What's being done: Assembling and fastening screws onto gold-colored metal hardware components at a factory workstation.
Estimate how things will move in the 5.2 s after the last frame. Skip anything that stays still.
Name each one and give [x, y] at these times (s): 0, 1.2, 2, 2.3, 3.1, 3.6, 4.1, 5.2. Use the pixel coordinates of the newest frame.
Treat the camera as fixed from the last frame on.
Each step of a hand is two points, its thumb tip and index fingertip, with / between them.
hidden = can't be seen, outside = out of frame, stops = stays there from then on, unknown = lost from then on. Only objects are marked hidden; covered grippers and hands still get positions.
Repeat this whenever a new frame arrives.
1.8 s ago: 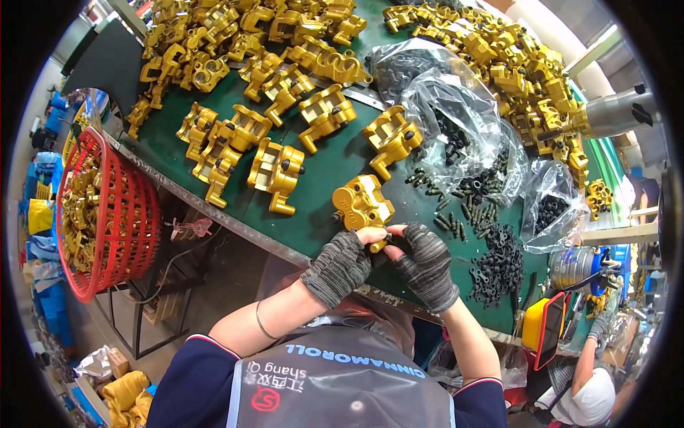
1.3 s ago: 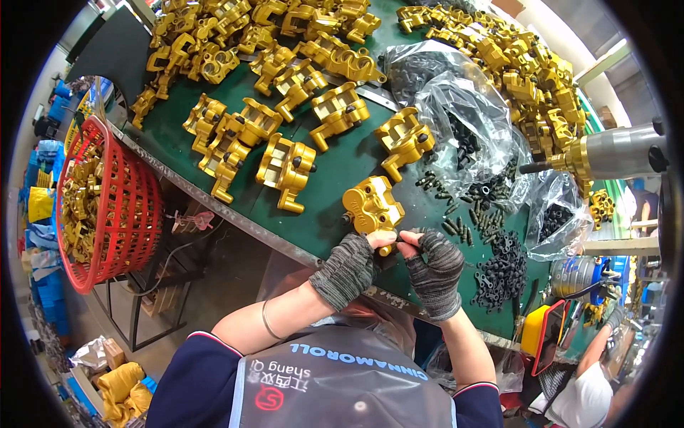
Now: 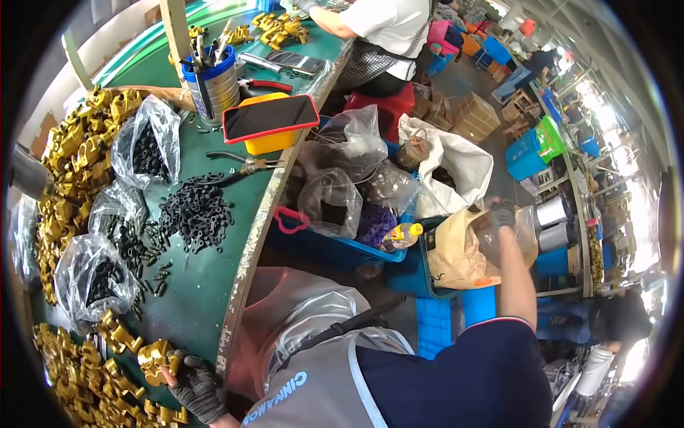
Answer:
gold brake caliper: [158, 362] [167, 354] [168, 352] [168, 351] [176, 344] [189, 354] [185, 350] [110, 321]
left hand: [163, 368]/[168, 356] [174, 349]/[176, 340] [177, 342]/[179, 335] [177, 343]/[178, 335] [196, 359]/[182, 353] [176, 362]/[168, 364] [184, 357]/[156, 354] [136, 369]/[122, 366]
right hand: [486, 193]/[487, 198] [194, 208]/[192, 203] [177, 340]/[170, 330] [183, 329]/[180, 325] [146, 245]/[145, 236] [161, 247]/[153, 246] [170, 337]/[161, 332] [101, 319]/[105, 322]

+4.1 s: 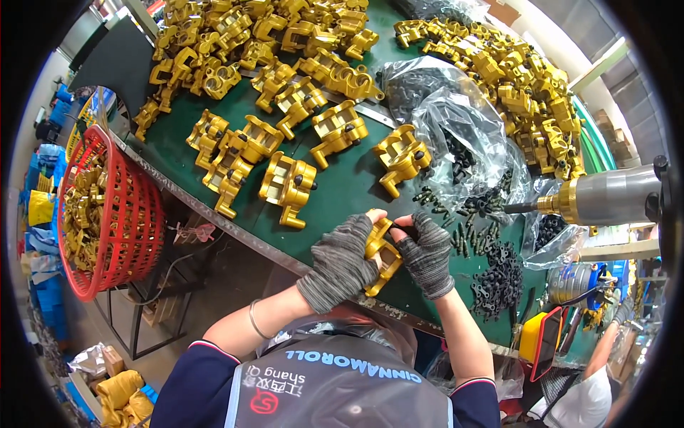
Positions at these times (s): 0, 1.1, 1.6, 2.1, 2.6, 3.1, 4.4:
gold brake caliper: [382, 255] [442, 179] [494, 25] hidden hidden hidden hidden
gold brake caliper: [402, 157] [402, 157] [402, 157] [403, 155] [368, 238] [372, 207] [381, 201]
silver pneumatic screwdriver: [604, 198] [604, 198] [604, 198] [604, 198] [604, 198] [604, 198] [536, 155]
left hand: [376, 253]/[380, 214] [384, 201]/[379, 167] [370, 213]/[361, 183] [404, 191]/[396, 162] [349, 246]/[348, 227] [376, 219]/[385, 215] [379, 208]/[399, 206]
right hand: [393, 233]/[399, 222] [453, 173]/[431, 158] [496, 31]/[490, 29] [451, 225]/[451, 210] [458, 225]/[459, 215] [408, 233]/[414, 222] [588, 165]/[539, 94]

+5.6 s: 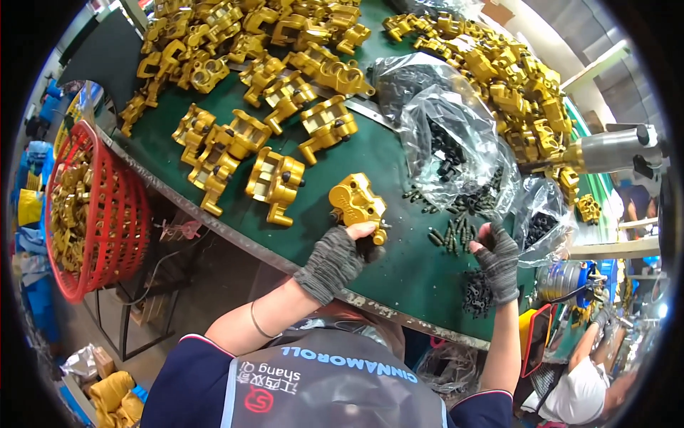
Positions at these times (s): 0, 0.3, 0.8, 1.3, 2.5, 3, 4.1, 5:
gold brake caliper: [358, 204] [357, 205] [354, 204] [351, 205] [373, 247] [381, 248] [426, 50] hidden
gold brake caliper: [275, 182] [275, 182] [275, 182] [275, 182] [275, 182] [275, 182] [275, 182] [348, 221]
left hand: [365, 225]/[371, 216] [369, 223]/[375, 217] [373, 223]/[377, 220] [374, 227]/[374, 220] [368, 248]/[364, 215] [379, 256]/[374, 221] [312, 216]/[303, 187] [324, 244]/[344, 228]
right hand: [467, 240]/[470, 231] [403, 230]/[403, 223] [390, 228]/[393, 222] [385, 233]/[387, 222] [441, 234]/[442, 220] [392, 229]/[397, 218] [443, 39]/[425, 41] [468, 232]/[468, 220]

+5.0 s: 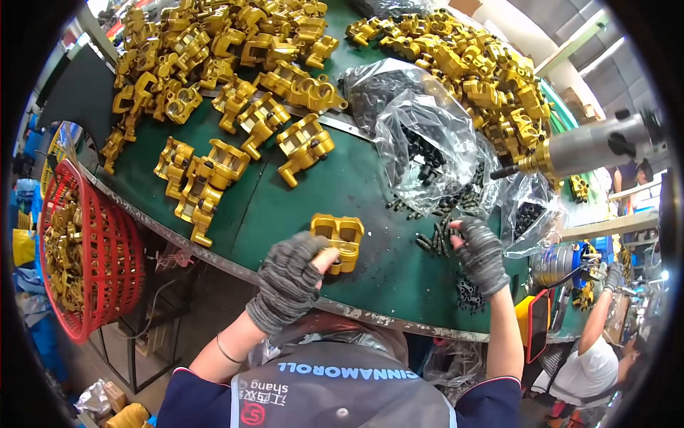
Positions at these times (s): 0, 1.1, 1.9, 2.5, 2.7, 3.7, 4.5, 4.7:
gold brake caliper: [336, 242] [351, 225] [366, 218] [345, 217] [339, 227] stops
silver pneumatic screwdriver: [588, 148] [588, 148] [534, 178] [565, 185] [587, 145] stops
left hand: [316, 266]/[333, 249] [355, 236]/[371, 229] [360, 227]/[379, 222] [346, 231]/[362, 225] [347, 241]/[354, 231] [361, 244]/[365, 241] [358, 247]/[361, 240] [354, 265]/[354, 251]
right hand: [456, 236]/[455, 224] [377, 245]/[382, 238] [588, 208]/[553, 124] [621, 239]/[568, 117] [472, 249]/[477, 223] [377, 249]/[378, 240] [371, 255]/[373, 242] [423, 222]/[431, 216]

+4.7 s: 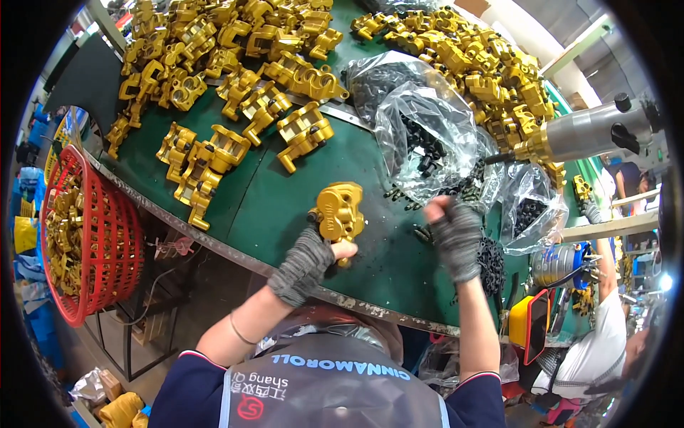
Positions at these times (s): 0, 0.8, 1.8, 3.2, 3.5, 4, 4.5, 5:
gold brake caliper: [340, 214] [352, 249] [350, 233] hidden hidden hidden hidden hidden
gold brake caliper: [303, 134] [303, 134] [303, 134] [311, 208] [326, 206] [348, 212] [345, 211] [339, 200]
silver pneumatic screwdriver: [588, 133] [588, 133] [588, 133] [588, 133] [588, 133] [588, 133] [588, 133] [523, 150]
left hand: [350, 250]/[351, 237] [348, 246]/[339, 213] [342, 235]/[337, 208] [287, 226]/[293, 198] [329, 225]/[337, 216] [353, 223]/[368, 218] [343, 221]/[361, 214] [338, 212]/[358, 206]
right hand: [422, 210]/[430, 205] [382, 228]/[378, 215] [367, 230]/[372, 204] [449, 248]/[452, 226] [437, 235]/[438, 222] [379, 233]/[380, 226] [487, 230]/[528, 178] [551, 162]/[504, 77]

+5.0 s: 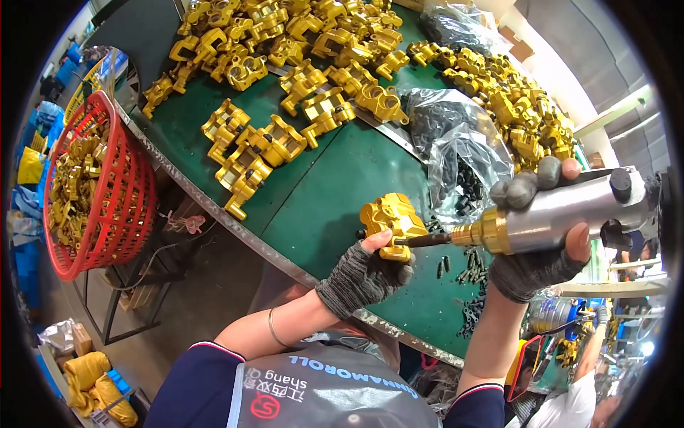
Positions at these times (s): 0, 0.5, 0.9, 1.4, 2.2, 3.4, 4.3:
gold brake caliper: [392, 223] [391, 222] [385, 236] [386, 235] [381, 236] [488, 375] [490, 358]
silver pneumatic screwdriver: [556, 214] [573, 222] [600, 237] stops
left hand: [388, 233]/[403, 230] [385, 232]/[403, 232] [383, 253]/[389, 248] [389, 255]/[394, 249] [392, 261]/[394, 254] [421, 373]/[437, 355] [410, 355]/[431, 342]
right hand: [590, 241]/[571, 165] [612, 265]/[599, 163] [473, 303]/[477, 291] [436, 275]/[445, 272] [403, 265]/[405, 259] [457, 328]/[455, 320] [450, 293]/[458, 281]

